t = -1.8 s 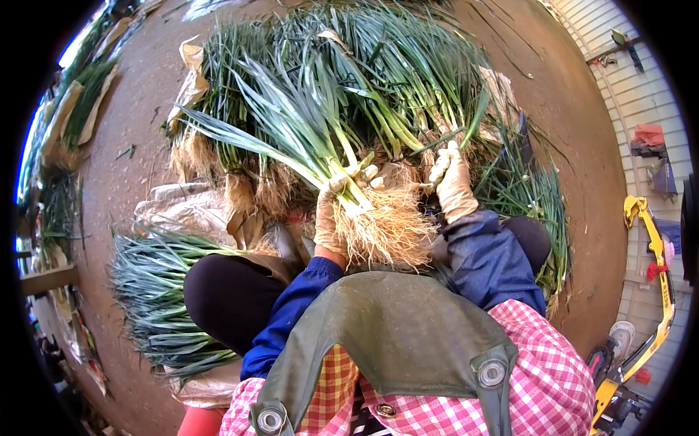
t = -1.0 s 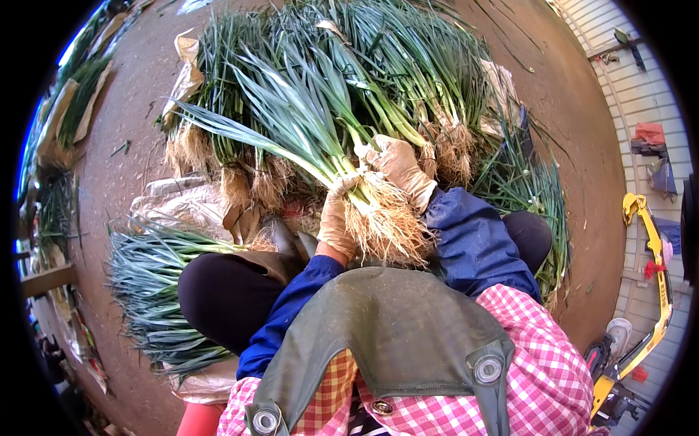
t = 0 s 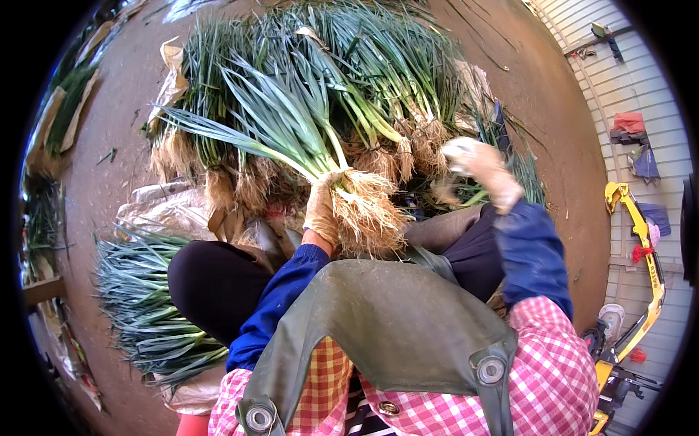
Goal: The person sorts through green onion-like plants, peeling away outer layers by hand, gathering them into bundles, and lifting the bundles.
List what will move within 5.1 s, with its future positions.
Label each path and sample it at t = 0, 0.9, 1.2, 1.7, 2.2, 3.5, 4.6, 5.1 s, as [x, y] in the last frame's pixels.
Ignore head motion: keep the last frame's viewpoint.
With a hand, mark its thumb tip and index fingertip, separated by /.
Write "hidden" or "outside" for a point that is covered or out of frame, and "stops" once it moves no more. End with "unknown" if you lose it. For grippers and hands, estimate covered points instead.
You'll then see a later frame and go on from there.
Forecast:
bundle of green onions: [308, 150] [318, 143] [298, 146] [312, 145] [314, 156] hidden outside outside
left hand: [340, 173]/[349, 170] [338, 176]/[342, 175] [325, 178]/[339, 176] [329, 193]/[340, 192] [317, 214]/[317, 211] unknown
right hand: [453, 154]/[451, 154] [356, 179]/[351, 184] [326, 140]/[320, 153] [310, 157]/[314, 171] [325, 119]/[303, 122] [541, 10]/outside unknown

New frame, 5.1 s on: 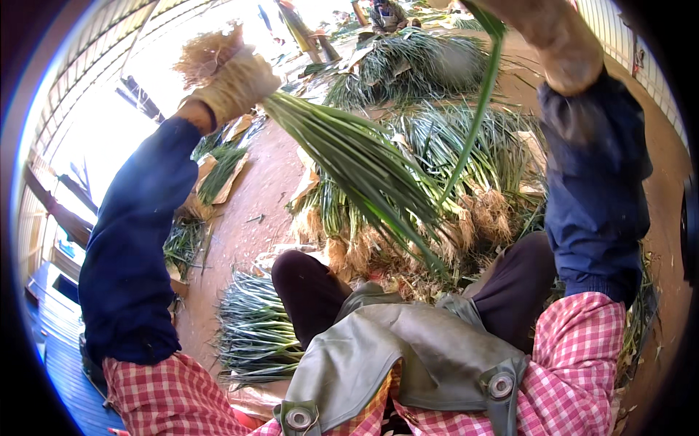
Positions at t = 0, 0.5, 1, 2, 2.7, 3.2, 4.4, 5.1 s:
bundle of green onions: [322, 136] [299, 128] [302, 138] [323, 136] [330, 134] [329, 122] [303, 90] [246, 111]
left hand: [269, 84]/[263, 88] [223, 73]/[224, 74] [237, 82]/[239, 82] [260, 91]/[258, 83] [268, 103]/[266, 94] [270, 101]/[271, 91] [194, 47]/[191, 49] [128, 69]/[128, 45]
right hand: outside/[386, 5] [383, 188]/[373, 186] [350, 161]/[354, 152] [324, 107]/[323, 96] [325, 100]/[340, 96] [326, 150]/[325, 145] [372, 291]/[375, 279] [372, 295]/[374, 284]

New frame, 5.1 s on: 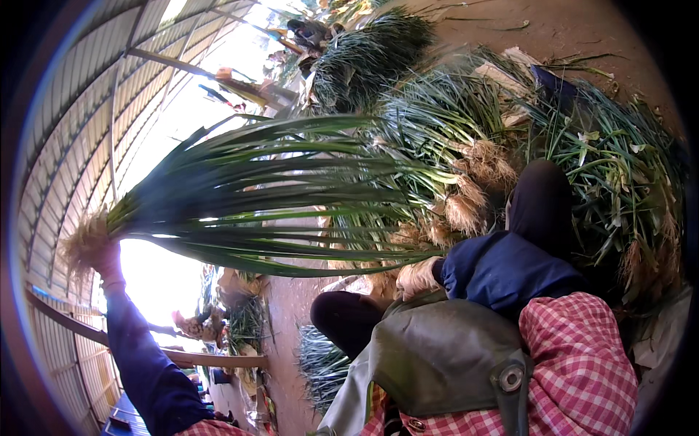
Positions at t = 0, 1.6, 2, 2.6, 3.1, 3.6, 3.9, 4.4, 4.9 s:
bundle of green onions: [224, 202] [293, 206] [344, 192] [336, 192] [347, 193] [320, 193] [321, 192] [309, 203] [307, 209]
left hand: [113, 222]/[100, 206] [234, 167]/[215, 169] [315, 181]/[322, 179] [307, 181]/[310, 174] [317, 179]/[323, 176] [295, 189]/[311, 177] [307, 190]/[325, 179] [304, 195]/[304, 178] [274, 176]/[275, 176]
right hand: [410, 300]/[410, 289] [255, 183]/[258, 189] [318, 165]/[318, 173] [303, 165]/[303, 171] [320, 167]/[322, 174] [292, 173]/[295, 174] [287, 174]/[288, 173] [274, 197]/[275, 199] [283, 203]/[280, 193]

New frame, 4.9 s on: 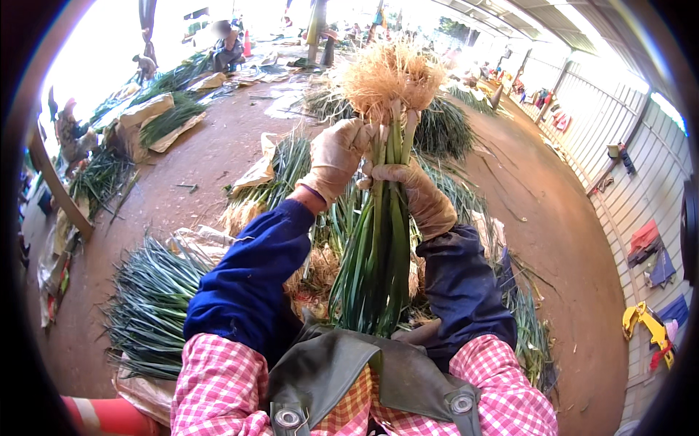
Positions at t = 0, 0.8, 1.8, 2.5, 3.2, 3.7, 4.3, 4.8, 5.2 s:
bundle of green onions: [384, 196] [381, 196] [344, 180] [326, 192] [347, 201] [260, 263] [204, 305] [274, 225] [274, 225]
green onion with white stem: hidden hidden hidden hidden hidden hidden [392, 236] [409, 240] [371, 236]
left hand: [375, 133]/[362, 129] [348, 153]/[346, 143] [297, 84]/[330, 90] [330, 150]/[335, 143] [351, 137]/[358, 116] [249, 201]/[239, 168] [229, 359]/[226, 328] [228, 233]/[233, 215] [359, 251]/[365, 254]
right hand: [381, 171]/[373, 154] [371, 175]/[366, 164] [321, 169]/[333, 142] [318, 198]/[329, 172] [367, 104]/[365, 103] [393, 136]/[386, 132] [419, 238]/[417, 238] [407, 256]/[414, 252] [366, 264]/[367, 263]

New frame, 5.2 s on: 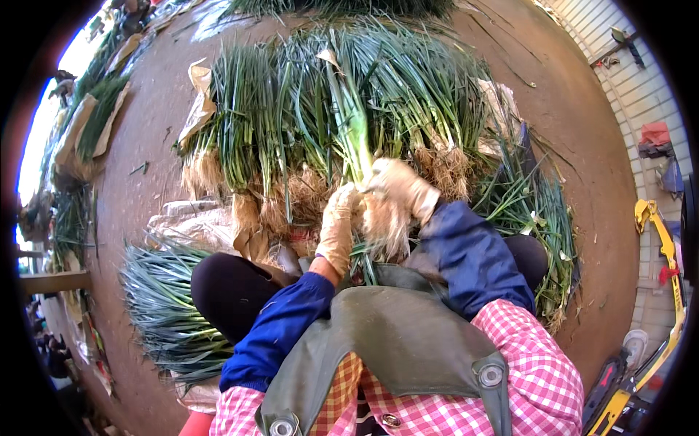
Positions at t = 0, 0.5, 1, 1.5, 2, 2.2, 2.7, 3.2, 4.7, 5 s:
green onion with white stem: [358, 147] [334, 170] [334, 166] [352, 184] [349, 177] [352, 180] [371, 183] [459, 246] [330, 175] [329, 175]
left hand: [347, 187]/[356, 184] [348, 200]/[356, 199] [355, 199]/[366, 206] [386, 219]/[395, 223] [380, 205]/[390, 205] [393, 217]/[398, 218] [410, 248]/[423, 242] [425, 355]/[445, 347] [357, 212]/[367, 215] [358, 208]/[365, 211]
right hand: [362, 186]/[363, 182] [354, 180]/[348, 186] [386, 167]/[390, 166] [371, 179]/[372, 187] [392, 186]/[384, 198] [394, 209]/[395, 230] [405, 181]/[384, 193] [448, 55]/[396, 68] [338, 177]/[344, 172] [348, 174]/[344, 173]

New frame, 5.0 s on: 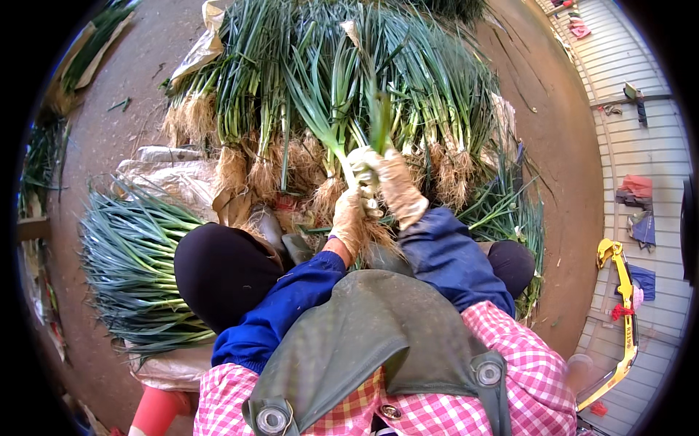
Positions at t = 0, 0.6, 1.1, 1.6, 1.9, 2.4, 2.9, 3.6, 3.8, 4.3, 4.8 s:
green onion with white stem: [336, 147] [354, 143] [360, 147] [355, 131] [352, 128] [362, 133] [333, 135] [340, 135] [342, 127] [341, 143] [327, 145]
thin green onion with yellowish stem: [386, 131] [386, 131] [386, 131] [386, 131] [386, 131] [386, 131] [386, 131] [386, 131] [393, 132] [369, 132] [358, 132]
left hand: [362, 188]/[367, 192] [375, 184]/[389, 182] [373, 183]/[385, 186] [373, 193]/[376, 194] [358, 179]/[372, 187] [357, 179]/[369, 179] [343, 167]/[357, 173] [350, 175]/[354, 180] [351, 176]/[350, 179] [348, 178]/[358, 180] [345, 174]/[360, 175]
right hand: [366, 151]/[362, 150] [551, 262]/[558, 263] [369, 164]/[355, 171] [352, 165]/[344, 171] [354, 173]/[349, 166] [361, 199]/[364, 193] [383, 262]/[393, 257] [358, 224]/[360, 227] [373, 204]/[382, 201] [346, 139]/[347, 148] [368, 268]/[372, 263]

